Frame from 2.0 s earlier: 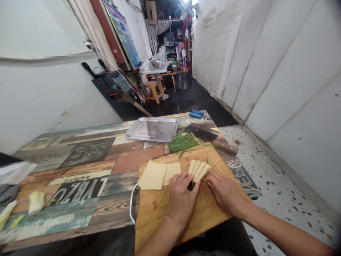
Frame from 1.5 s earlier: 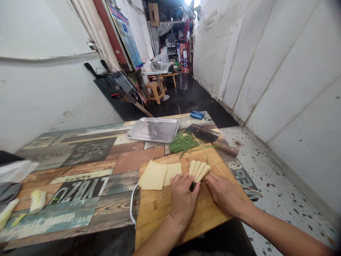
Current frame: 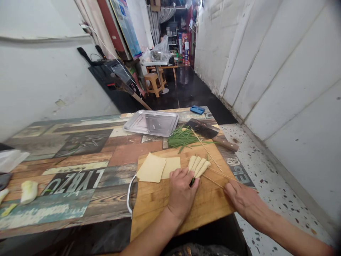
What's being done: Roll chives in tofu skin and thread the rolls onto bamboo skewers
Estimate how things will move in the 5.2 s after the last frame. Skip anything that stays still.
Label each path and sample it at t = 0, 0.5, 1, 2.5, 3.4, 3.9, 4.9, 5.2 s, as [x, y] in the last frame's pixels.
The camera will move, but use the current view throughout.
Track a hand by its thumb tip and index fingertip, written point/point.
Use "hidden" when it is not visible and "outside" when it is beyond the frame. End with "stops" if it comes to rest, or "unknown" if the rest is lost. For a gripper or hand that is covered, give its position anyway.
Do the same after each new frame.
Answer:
skewered row of tofu rolls: [198, 166] [198, 167] [190, 144] [154, 121] stops
tofu skin sheet: [151, 168] [151, 168] [151, 168] [149, 164] [175, 196] [183, 193] stops
small bunch of chives: hidden hidden hidden hidden hidden hidden [174, 127] [181, 130]
left hand: [196, 178]/[196, 176] [196, 179]/[197, 175] [172, 179]/[168, 165] [141, 172]/[145, 172] [172, 212]/[177, 206] [179, 193]/[188, 188] [173, 122]/[173, 124] [182, 126]/[181, 128]
right hand: [230, 190]/[229, 197] [223, 184]/[223, 187] [214, 165]/[214, 169] [155, 169]/[154, 171] [184, 140]/[181, 134] [181, 135]/[181, 137] [178, 125]/[181, 130] [174, 125]/[183, 129]

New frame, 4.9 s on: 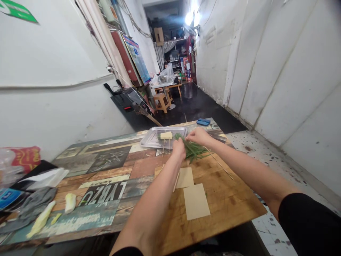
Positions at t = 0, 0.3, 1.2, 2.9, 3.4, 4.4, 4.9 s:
tofu skin sheet: [196, 201] [196, 201] [196, 201] [196, 201] [196, 201] [196, 201] [195, 193]
small bunch of chives: [184, 139] [190, 142] [188, 150] [190, 151] [197, 182] [194, 201] [196, 207]
left hand: [183, 135]/[183, 137] [191, 139]/[190, 140] [194, 145]/[191, 147] [190, 150]/[191, 156] [200, 182]/[193, 193] [193, 199]/[196, 199] [199, 216]/[199, 206]
right hand: [187, 138]/[190, 142] [184, 138]/[192, 141] [191, 143]/[187, 138] [189, 154]/[193, 159] [194, 186]/[186, 177] [200, 198]/[198, 199] [202, 212]/[202, 210]

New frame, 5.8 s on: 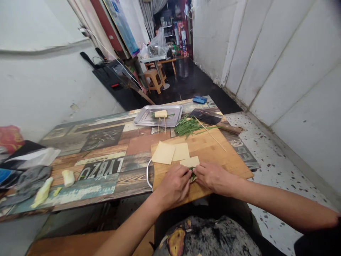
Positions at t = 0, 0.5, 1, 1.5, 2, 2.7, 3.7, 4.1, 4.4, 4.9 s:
small bunch of chives: [192, 174] [191, 169] [191, 167] [190, 166] [191, 167] [191, 166] hidden hidden hidden hidden
left hand: [192, 180]/[194, 177] [189, 173]/[192, 174] [187, 174]/[194, 171] [191, 175]/[194, 173] [192, 174]/[194, 174] [190, 174]/[195, 172] [189, 169]/[192, 173] [186, 167]/[190, 167] [187, 166]/[188, 171] [185, 169]/[188, 168]
right hand: [197, 177]/[197, 178] [196, 169]/[196, 174] [198, 166]/[194, 169] [199, 166]/[195, 171] [192, 172]/[195, 171] [196, 175]/[194, 172] [192, 169]/[192, 171] unknown

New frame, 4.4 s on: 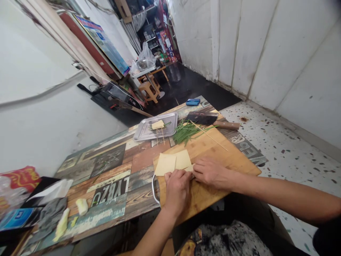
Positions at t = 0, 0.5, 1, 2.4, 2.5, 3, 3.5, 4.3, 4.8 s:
tofu skin sheet: [190, 170] [190, 170] [190, 169] [200, 160] stops
bamboo skewer: [210, 137] [210, 137] [210, 137] [206, 132] [206, 132] [224, 156] [233, 177] [233, 176] [232, 174]
left hand: [189, 175]/[192, 179] [188, 178]/[192, 176] [188, 176]/[191, 171] [198, 168]/[198, 169] [199, 167]/[199, 165] [200, 166]/[199, 166] stops
right hand: [193, 176]/[196, 175] [191, 175]/[199, 175] [190, 170]/[196, 173] unknown

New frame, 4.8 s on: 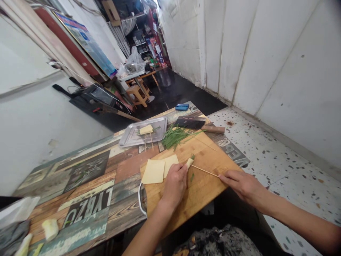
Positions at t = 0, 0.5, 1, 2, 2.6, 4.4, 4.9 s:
tofu skin sheet: [189, 163] [189, 163] [193, 152] [195, 148] stops
tofu skin sheet: [170, 162] [170, 162] [170, 162] [169, 169] [182, 178] stops
bamboo skewer: [218, 176] [204, 170] [208, 156] [214, 149] stops
small bunch of chives: [192, 157] [192, 157] [195, 147] hidden [190, 156] stops
small bunch of chives: hidden hidden hidden hidden hidden [168, 135] [162, 122]
left hand: [188, 169]/[190, 169] [188, 169]/[190, 170] [190, 159]/[192, 160] [165, 180]/[165, 176] [173, 190]/[180, 180] [168, 138]/[167, 136] [168, 126]/[170, 123]
right hand: [228, 183]/[217, 179] [206, 175]/[203, 173] [210, 158]/[209, 160] [180, 174]/[182, 173] [174, 142]/[173, 140] [170, 128]/[172, 128] [156, 123]/[165, 123]

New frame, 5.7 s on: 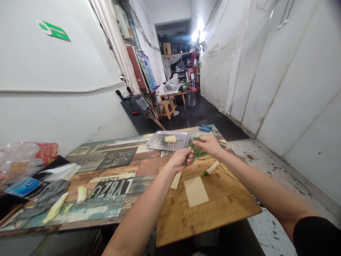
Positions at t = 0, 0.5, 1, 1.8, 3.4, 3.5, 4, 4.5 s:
tofu skin sheet: [196, 191] [196, 191] [196, 191] [196, 191] [194, 184] stops
small bunch of chives: [191, 149] [188, 165] [195, 164] [198, 192] [198, 198] [198, 198] [198, 195] hidden
left hand: [193, 148]/[193, 152] [195, 158]/[194, 157] [196, 165]/[196, 168] [197, 190]/[200, 192] [198, 206]/[199, 199] [198, 204]/[199, 198] [199, 202]/[200, 197] [192, 192]/[198, 192]
right hand: [192, 142]/[195, 147] [198, 167]/[190, 158] [196, 172]/[191, 162] [199, 195]/[200, 192] [204, 201]/[199, 198] [204, 201]/[199, 196] [201, 195]/[201, 198] [199, 190]/[200, 195]

